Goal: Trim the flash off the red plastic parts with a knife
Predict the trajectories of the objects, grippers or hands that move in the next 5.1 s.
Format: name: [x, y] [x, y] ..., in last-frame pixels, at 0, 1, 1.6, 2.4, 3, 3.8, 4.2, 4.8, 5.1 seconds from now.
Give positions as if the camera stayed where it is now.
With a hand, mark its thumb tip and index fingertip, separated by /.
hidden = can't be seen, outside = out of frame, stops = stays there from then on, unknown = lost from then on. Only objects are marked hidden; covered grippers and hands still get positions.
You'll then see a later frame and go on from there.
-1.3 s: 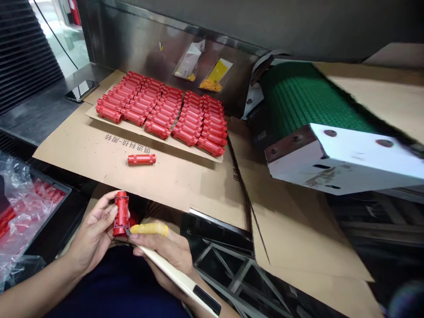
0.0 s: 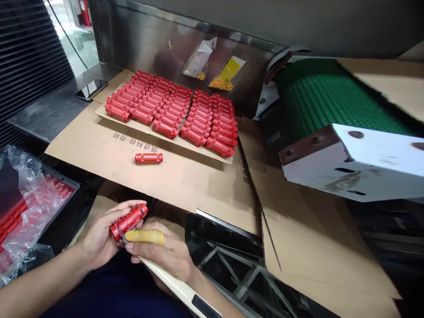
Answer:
red cylindrical plastic part: [129, 222] [123, 212] [127, 215] [128, 218] [129, 217] [132, 222] [132, 223] [132, 226] [134, 231]
trimming knife with long pale handle: [171, 281] [176, 273] [171, 267] [173, 270] [171, 267] [177, 263] [176, 266] [186, 233] [173, 215]
left hand: [132, 207]/[142, 203] [123, 211]/[112, 201] [134, 223]/[125, 215] [132, 222]/[126, 216] [134, 222]/[128, 216] [133, 222]/[129, 211] [134, 223]/[129, 212] [130, 216]/[135, 200] [131, 225]/[138, 208]
right hand: [131, 256]/[123, 249] [148, 235]/[142, 226] [142, 231]/[137, 224] [142, 233]/[138, 225] [142, 232]/[137, 224] [142, 232]/[139, 225] [142, 234]/[137, 228] [150, 217]/[145, 216] [140, 222]/[142, 226]

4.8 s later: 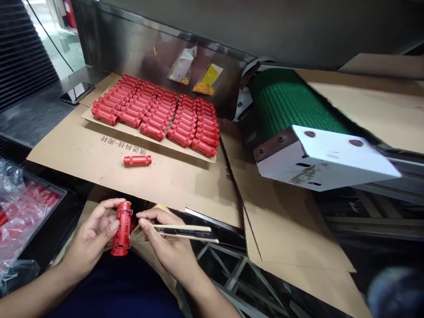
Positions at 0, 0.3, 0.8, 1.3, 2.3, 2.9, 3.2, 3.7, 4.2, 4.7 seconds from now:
red cylindrical plastic part: [122, 229] [124, 234] [117, 230] [111, 209] [120, 217] [120, 216] [122, 218] [119, 217] [116, 208] [118, 212]
trimming knife with long pale handle: [174, 231] [162, 214] [179, 214] [167, 266] [171, 250] [169, 272] [166, 277] [170, 238] [155, 234] [177, 268]
left hand: [119, 219]/[124, 203] [121, 228]/[127, 210] [117, 215]/[128, 201] [112, 204]/[114, 196] [118, 211]/[128, 197] [119, 208]/[129, 199] [123, 210]/[131, 205] [118, 215]/[122, 187] [116, 207]/[111, 180] [118, 209]/[115, 186]
right hand: [140, 218]/[134, 217] [130, 224]/[132, 228] [146, 210]/[144, 214] [140, 236]/[131, 223] [139, 237]/[134, 233] [133, 250]/[125, 243] [132, 247]/[123, 247] [143, 235]/[139, 230] [147, 243]/[140, 243] [140, 237]/[132, 230]

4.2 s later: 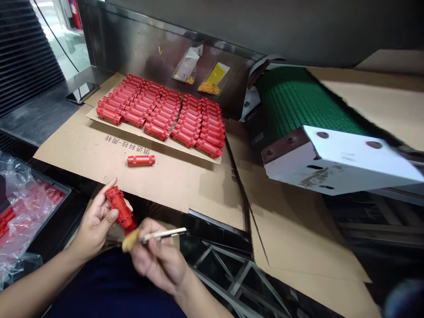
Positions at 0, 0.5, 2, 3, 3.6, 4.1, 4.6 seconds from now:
red cylindrical plastic part: [120, 208] [122, 211] [122, 215] [126, 221] [128, 225] stops
trimming knife with long pale handle: [159, 235] [181, 271] [181, 252] hidden [165, 278] [167, 279] [161, 297]
left hand: [120, 206]/[115, 180] [122, 208]/[119, 185] [117, 212]/[120, 184] [127, 211]/[133, 213] [131, 211]/[144, 206] [132, 214]/[146, 211] [134, 215]/[146, 215]
right hand: [150, 244]/[143, 243] [144, 237]/[136, 230] [142, 244]/[137, 236] unknown

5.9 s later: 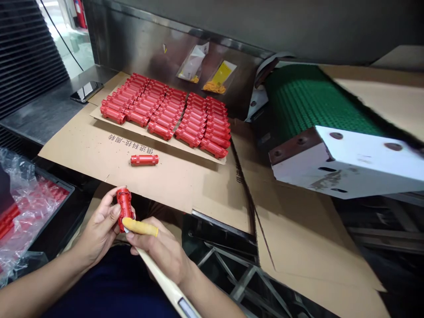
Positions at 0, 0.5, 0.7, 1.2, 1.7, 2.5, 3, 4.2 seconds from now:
trimming knife with long pale handle: [164, 283] [181, 235] [196, 246] [174, 268] [175, 268] [181, 255] [186, 217] [183, 234]
left hand: [123, 202]/[124, 189] [119, 201]/[122, 185] [116, 201]/[117, 181] [121, 215]/[118, 196] [120, 215]/[118, 196] [124, 209]/[121, 190] [123, 216]/[119, 190] [125, 217]/[121, 183]
right hand: [133, 246]/[124, 243] [159, 230]/[151, 226] [162, 227]/[157, 224] [147, 237]/[139, 225] [147, 238]/[140, 227] [146, 230]/[142, 225] [163, 213]/[157, 209] [153, 216]/[150, 210]

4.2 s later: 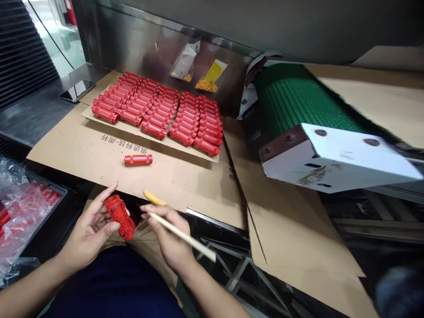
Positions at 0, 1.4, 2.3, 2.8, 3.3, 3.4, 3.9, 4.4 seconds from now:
red cylindrical plastic part: [121, 217] [114, 221] [121, 215] [115, 211] [112, 211] [113, 211] [117, 215] [121, 219]
trimming knife with long pale handle: [178, 232] [174, 274] [166, 215] [167, 261] [159, 257] [160, 256] [183, 252] [189, 240]
left hand: [120, 218]/[115, 184] [118, 227]/[114, 201] [118, 220]/[117, 194] [113, 207]/[112, 190] [111, 208]/[109, 189] [112, 208]/[110, 190] [113, 211]/[117, 192] [111, 258]/[108, 221]
right hand: [148, 216]/[144, 210] [142, 240]/[134, 228] [146, 212]/[143, 210] [140, 236]/[132, 224] [133, 232]/[127, 223] [133, 230]/[128, 225] [153, 223]/[148, 216] [160, 217]/[155, 211]

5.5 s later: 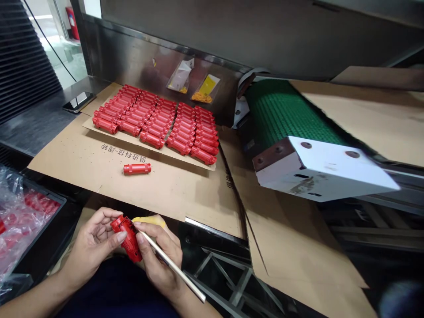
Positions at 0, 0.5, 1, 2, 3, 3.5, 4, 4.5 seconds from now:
trimming knife with long pale handle: [168, 261] [170, 268] [176, 252] [179, 257] [177, 252] [177, 237] [181, 239] [174, 233]
left hand: [128, 228]/[123, 218] [126, 228]/[119, 216] [126, 235]/[125, 218] [124, 232]/[123, 215] [121, 226]/[117, 211] [119, 221]/[125, 208] [126, 231]/[126, 210] [128, 234]/[128, 212]
right hand: [140, 234]/[134, 226] [142, 238]/[136, 229] [145, 232]/[138, 227] [144, 235]/[139, 229] [147, 232]/[144, 224] [171, 251]/[162, 250] [143, 225]/[138, 219] [138, 225]/[140, 236]

